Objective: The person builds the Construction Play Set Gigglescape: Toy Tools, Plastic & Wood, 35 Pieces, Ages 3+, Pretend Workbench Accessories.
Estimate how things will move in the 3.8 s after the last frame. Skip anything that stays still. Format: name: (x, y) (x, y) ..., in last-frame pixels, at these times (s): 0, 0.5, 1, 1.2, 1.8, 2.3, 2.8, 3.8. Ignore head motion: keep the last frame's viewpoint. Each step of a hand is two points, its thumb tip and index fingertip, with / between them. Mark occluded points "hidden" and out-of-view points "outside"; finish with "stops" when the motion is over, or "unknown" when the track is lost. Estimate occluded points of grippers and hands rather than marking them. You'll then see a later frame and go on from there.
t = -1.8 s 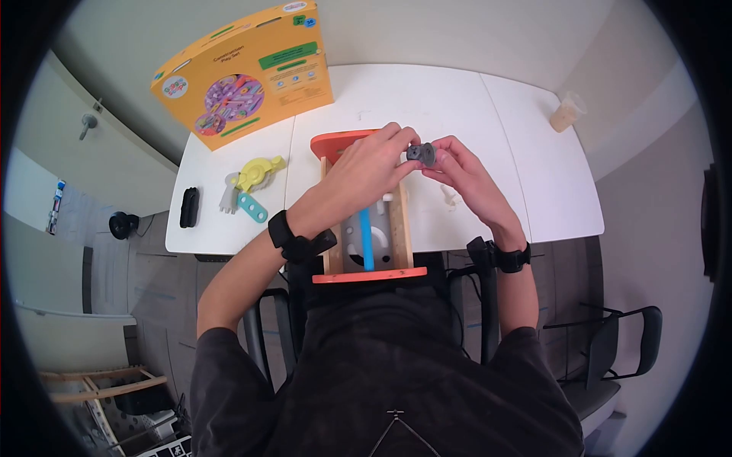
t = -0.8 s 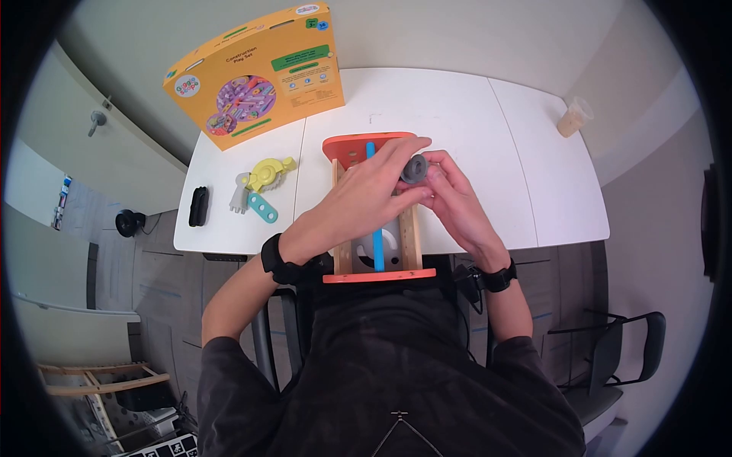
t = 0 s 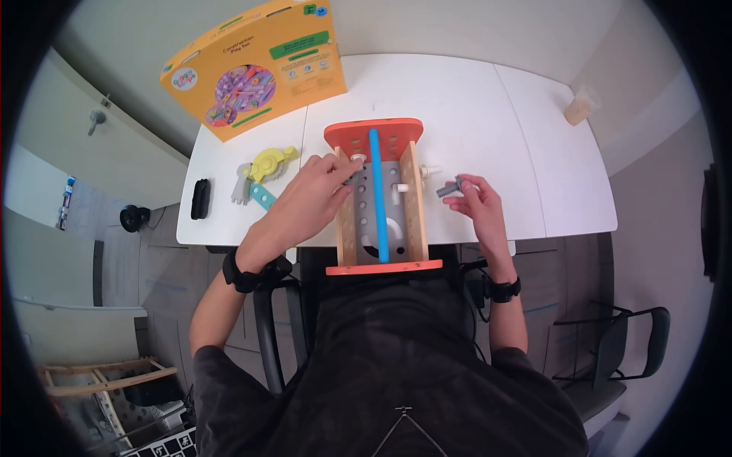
wooden toy toolbox workbench with orange ends: (380, 199) (380, 199) (380, 199) (381, 198) (372, 198) (361, 197) stops
gray toy bolt: (451, 189) (433, 217) (429, 221) (430, 221) (422, 225) (418, 221) stops
gray toy nut: (355, 178) (384, 202) (408, 221) (407, 220) (402, 224) hidden hidden hidden
left hand: (349, 192)/(357, 163) (370, 221)/(376, 211) (400, 230)/(401, 211) (406, 228)/(401, 213) (401, 231)/(391, 222) (395, 230)/(386, 219) stops
right hand: (464, 182)/(456, 179) (440, 214)/(435, 215) (434, 230)/(433, 218) (433, 230)/(433, 217) (429, 226)/(425, 222) (426, 208)/(423, 224) (425, 215)/(425, 223) (421, 222)/(423, 230)

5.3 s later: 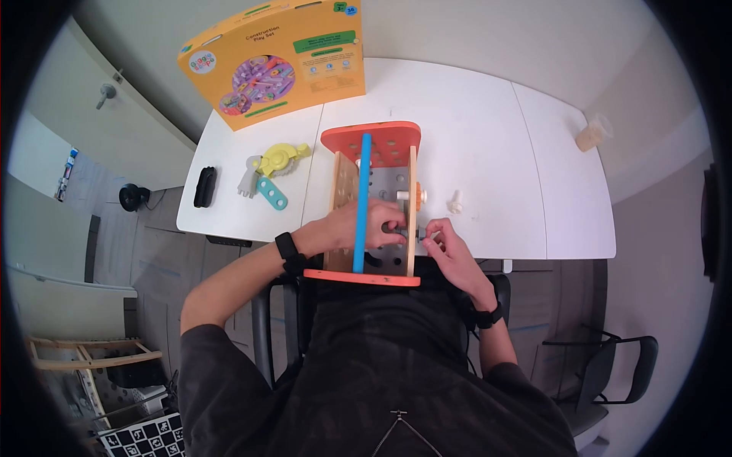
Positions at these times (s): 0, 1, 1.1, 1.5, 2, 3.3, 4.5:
wooden toy toolbox workbench with orange ends: (369, 206) (369, 205) (369, 206) (371, 207) (372, 207) (369, 203) (357, 176)
gray toy bolt: (421, 234) (420, 234) (419, 234) (419, 235) (420, 236) hidden (385, 212)
left hand: (401, 241)/(397, 229) (400, 242)/(392, 230) (400, 241)/(394, 229) (401, 242)/(395, 229) (401, 243)/(397, 229) (398, 239)/(397, 226) (268, 181)/(280, 173)
right hand: (428, 235)/(427, 233) (425, 239)/(424, 233) (424, 244)/(424, 231) (421, 236)/(419, 242) (420, 237)/(422, 237) (415, 233)/(412, 226) (401, 215)/(354, 203)

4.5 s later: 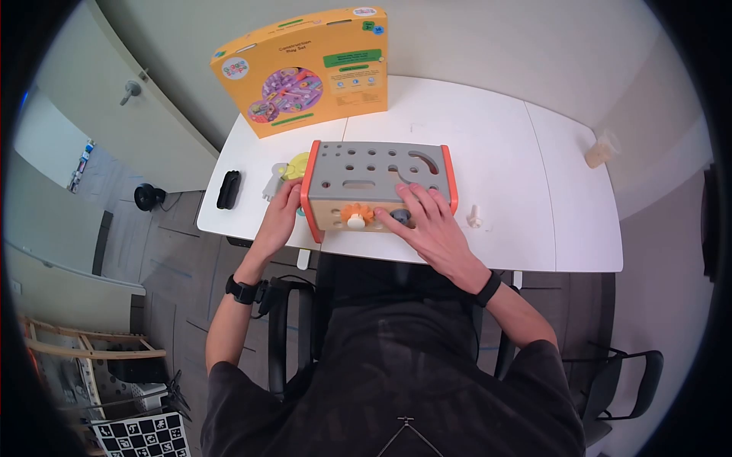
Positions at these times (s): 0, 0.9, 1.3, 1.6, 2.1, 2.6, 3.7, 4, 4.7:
wooden toy toolbox workbench with orange ends: (380, 186) (397, 181) stops
white toy bolt: (475, 217) (484, 218) (491, 184) (457, 176) (454, 176) (451, 177) stops
left hand: (298, 185)/(308, 180) (357, 182)/(345, 143) (424, 182)/(432, 165) (438, 182)/(440, 179) (440, 186)/(437, 180) (446, 192)/(431, 185) (450, 191)/(438, 178) stops
right hand: (421, 223)/(379, 209) (485, 226)/(487, 217) (494, 185)/(492, 187) (463, 170)/(462, 183) (460, 167)/(461, 187) (462, 181)/(452, 169) (445, 176)/(458, 169) (445, 176)/(453, 169) (449, 180)/(464, 175)

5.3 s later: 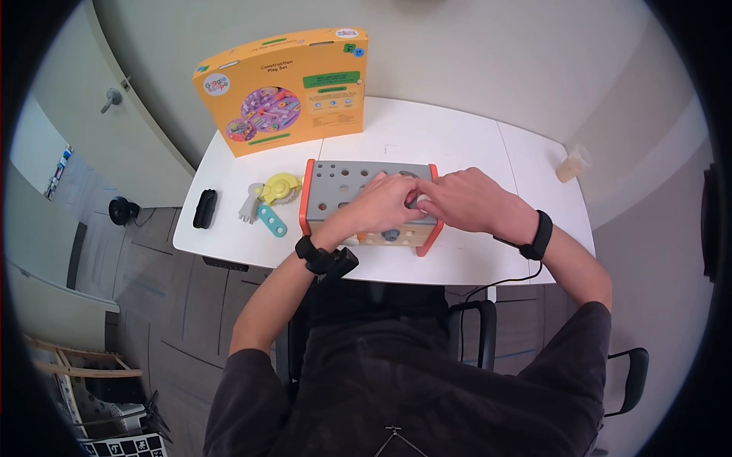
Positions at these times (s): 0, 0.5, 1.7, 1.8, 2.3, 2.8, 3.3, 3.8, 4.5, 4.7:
left hand: (426, 216)/(416, 204) (424, 213)/(416, 203) (423, 217)/(436, 184) (418, 214)/(431, 176) (417, 219)/(429, 171) (416, 220)/(428, 167) (403, 206)/(429, 169) (403, 199)/(429, 172) (285, 185)/(298, 179) (270, 226)/(279, 217)
right hand: (422, 205)/(428, 196) (427, 205)/(434, 195) (428, 207)/(434, 199) (433, 209)/(437, 198) (427, 203)/(439, 199) (419, 209)/(435, 208) (420, 207)/(435, 205) (424, 210)/(431, 199) (430, 199)/(443, 189) (428, 201)/(443, 188)

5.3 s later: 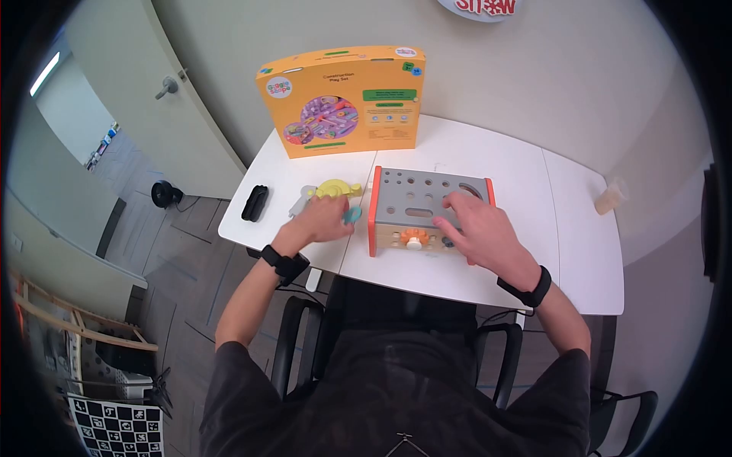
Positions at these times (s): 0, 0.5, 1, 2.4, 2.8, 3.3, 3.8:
teal strip with three holes: (351, 215) (395, 212) (391, 208) stops
yellow and gray toy circular saw: (332, 190) (332, 190) (330, 193) (394, 165) (392, 169) (388, 176) (388, 182)
left hand: (346, 226)/(341, 212) (389, 223)/(402, 192) (310, 211)/(310, 182) (394, 183)/(393, 138) (398, 178)/(390, 145) (382, 172)/(388, 145) (354, 176)/(389, 140)
right hand: (440, 221)/(453, 209) (406, 228)/(413, 207) (409, 227)/(417, 209) (433, 180)/(435, 186) (414, 189)/(421, 199) (399, 203)/(410, 215) (403, 212)/(420, 223)

